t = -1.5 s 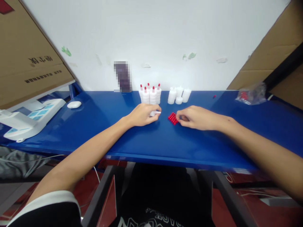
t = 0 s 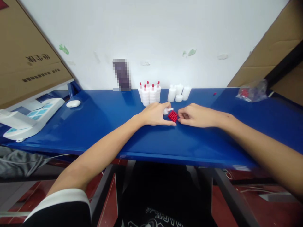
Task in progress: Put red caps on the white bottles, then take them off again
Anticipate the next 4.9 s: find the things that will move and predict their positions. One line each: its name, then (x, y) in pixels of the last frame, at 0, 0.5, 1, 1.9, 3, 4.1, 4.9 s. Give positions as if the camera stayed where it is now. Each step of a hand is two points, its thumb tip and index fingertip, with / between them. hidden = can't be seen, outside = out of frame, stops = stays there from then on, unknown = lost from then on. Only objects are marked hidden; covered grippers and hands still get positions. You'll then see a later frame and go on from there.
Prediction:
white nozzle lid: (167, 111) (167, 110) (172, 112) (185, 87) hidden hidden hidden
white nozzle lid: hidden hidden hidden (165, 109) (163, 104) (163, 108) (167, 106)
small red cap: hidden hidden hidden (171, 106) hidden (179, 118) hidden
left hand: (176, 125)/(169, 111) (175, 124)/(169, 111) (174, 114)/(175, 108) (173, 107)/(171, 112) (167, 104)/(168, 104) (168, 107)/(167, 109) (171, 109)/(173, 102)
right hand: (179, 121)/(188, 122) (180, 119)/(188, 122) (172, 113)/(176, 115) (184, 85)/(181, 86) (182, 96)/(191, 105) (182, 118)/(181, 121) (174, 107)/(176, 111)

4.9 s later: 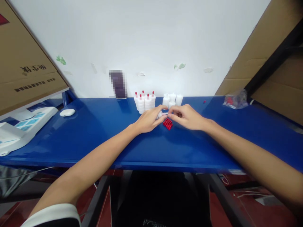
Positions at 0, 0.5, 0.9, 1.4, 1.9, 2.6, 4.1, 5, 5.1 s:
white nozzle lid: (162, 114) (178, 98) (177, 96) hidden hidden hidden hidden hidden hidden
white nozzle lid: hidden (156, 111) (159, 114) (166, 113) (171, 113) (182, 95) hidden hidden hidden
small red cap: hidden (160, 108) (163, 111) (164, 110) hidden hidden (165, 119) hidden hidden
left hand: (166, 117)/(168, 110) (162, 110)/(163, 105) (164, 114)/(165, 114) (166, 112)/(166, 111) (168, 114)/(165, 117) (160, 117)/(153, 123) (165, 120)/(163, 122) (149, 105)/(148, 97) (150, 106)/(149, 99)
right hand: (168, 115)/(171, 118) (179, 95)/(179, 98) (176, 94)/(176, 96) (175, 95)/(175, 98) (171, 114)/(166, 113) (182, 95)/(180, 94) (164, 119)/(168, 125) (175, 114)/(181, 121) (175, 115)/(181, 122)

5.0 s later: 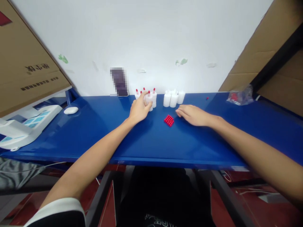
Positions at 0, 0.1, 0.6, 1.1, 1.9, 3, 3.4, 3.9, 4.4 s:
stack of white nozzle lids: (149, 104) (150, 104) (158, 111) (156, 110) (156, 113) (155, 114) (158, 116) (161, 117) (154, 113)
white nozzle lid: (149, 98) (150, 98) (159, 103) (157, 103) (160, 110) (159, 111) (162, 114) (165, 115) (158, 111)
small red cap: (149, 92) (150, 92) (159, 97) (158, 98) (163, 106) (162, 109) (166, 111) (169, 114) hidden
left hand: (151, 102)/(149, 93) (151, 103)/(150, 96) (160, 108)/(159, 102) (157, 109)/(160, 104) (159, 115)/(162, 112) (159, 116)/(163, 111) (164, 118)/(164, 112) (168, 118)/(168, 115) (160, 114)/(166, 107)
right hand: (176, 111)/(182, 118) (176, 111)/(183, 119) (174, 112)/(182, 118) (178, 117)/(175, 117) (178, 121)/(178, 123) (176, 123)/(178, 124) (171, 119)/(176, 122) (168, 114)/(173, 121) (174, 113)/(184, 119)

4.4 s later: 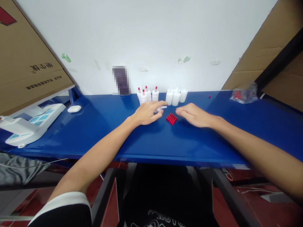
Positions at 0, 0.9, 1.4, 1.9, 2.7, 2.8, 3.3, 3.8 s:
stack of white nozzle lids: (156, 112) (157, 114) (157, 114) (158, 114) (164, 113) (165, 114) (163, 111) (160, 110)
white nozzle lid: (160, 109) (161, 112) (162, 111) (162, 111) (168, 110) (169, 111) (174, 106) (181, 105)
left hand: (162, 112)/(168, 106) (165, 114)/(166, 110) (164, 114)/(166, 110) (164, 115)/(166, 110) (170, 113)/(172, 106) (171, 113)/(173, 106) (171, 112)/(171, 99) (161, 112)/(163, 111)
right hand: (176, 111)/(186, 118) (182, 117)/(185, 120) (176, 114)/(177, 115) (175, 113)/(174, 114) (177, 108)/(177, 109) (174, 112)/(176, 114) (178, 104)/(183, 111) (185, 104)/(185, 106)

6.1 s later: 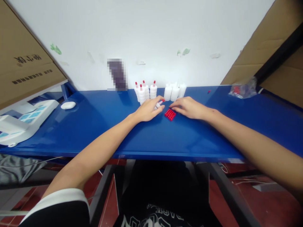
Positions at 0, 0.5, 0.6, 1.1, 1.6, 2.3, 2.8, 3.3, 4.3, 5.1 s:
stack of white nozzle lids: (155, 108) (156, 107) (156, 107) (156, 107) (156, 107) (156, 108) (161, 110) (153, 105) (155, 110) (155, 110)
white nozzle lid: (159, 105) (159, 104) (159, 104) (159, 104) (159, 104) (160, 105) (165, 107) (157, 102) (159, 108) (159, 108)
small red cap: (163, 101) (164, 101) (164, 101) (164, 101) (164, 101) (165, 102) (169, 105) (171, 106) (173, 109) (173, 109)
left hand: (165, 106)/(165, 102) (165, 107)/(166, 103) (165, 107)/(166, 103) (165, 107)/(166, 103) (165, 107)/(165, 104) (165, 108)/(167, 104) (167, 109)/(167, 109) (160, 104)/(164, 100) (163, 109)/(164, 108) (164, 110)/(165, 108)
right hand: (173, 108)/(168, 109) (177, 106)/(173, 105) (178, 106)/(174, 106) (173, 107)/(173, 107) (172, 109)/(171, 109) (173, 106)/(171, 107) (167, 104)/(173, 111) (180, 96)/(185, 103) (176, 111)/(174, 111) (174, 111)/(173, 111)

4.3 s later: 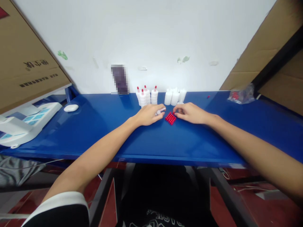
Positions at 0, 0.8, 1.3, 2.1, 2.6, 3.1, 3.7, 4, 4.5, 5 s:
stack of white nozzle lids: (156, 114) (156, 114) (157, 114) (159, 115) (156, 104) (159, 108) (160, 110) (162, 111) stops
white nozzle lid: (160, 112) (160, 112) (160, 112) (163, 112) (188, 95) (182, 100) stops
small red cap: hidden hidden hidden hidden hidden (165, 106) (168, 106) (168, 108) (173, 111) (176, 113)
left hand: (164, 113)/(165, 112) (164, 114)/(165, 112) (164, 114)/(166, 113) (167, 115)/(169, 109) (159, 102)/(161, 103) (163, 109)/(163, 108) (166, 110)/(164, 110) (168, 113)/(168, 111) (164, 112)/(167, 107) (166, 113)/(169, 105)
right hand: (176, 115)/(174, 115) (175, 115)/(174, 115) (175, 114)/(173, 115) (173, 108)/(176, 114) (192, 92)/(191, 97) (185, 98)/(186, 99) (179, 99)/(178, 103) (167, 110)/(170, 113) (175, 112)/(180, 114) (175, 114)/(176, 114)

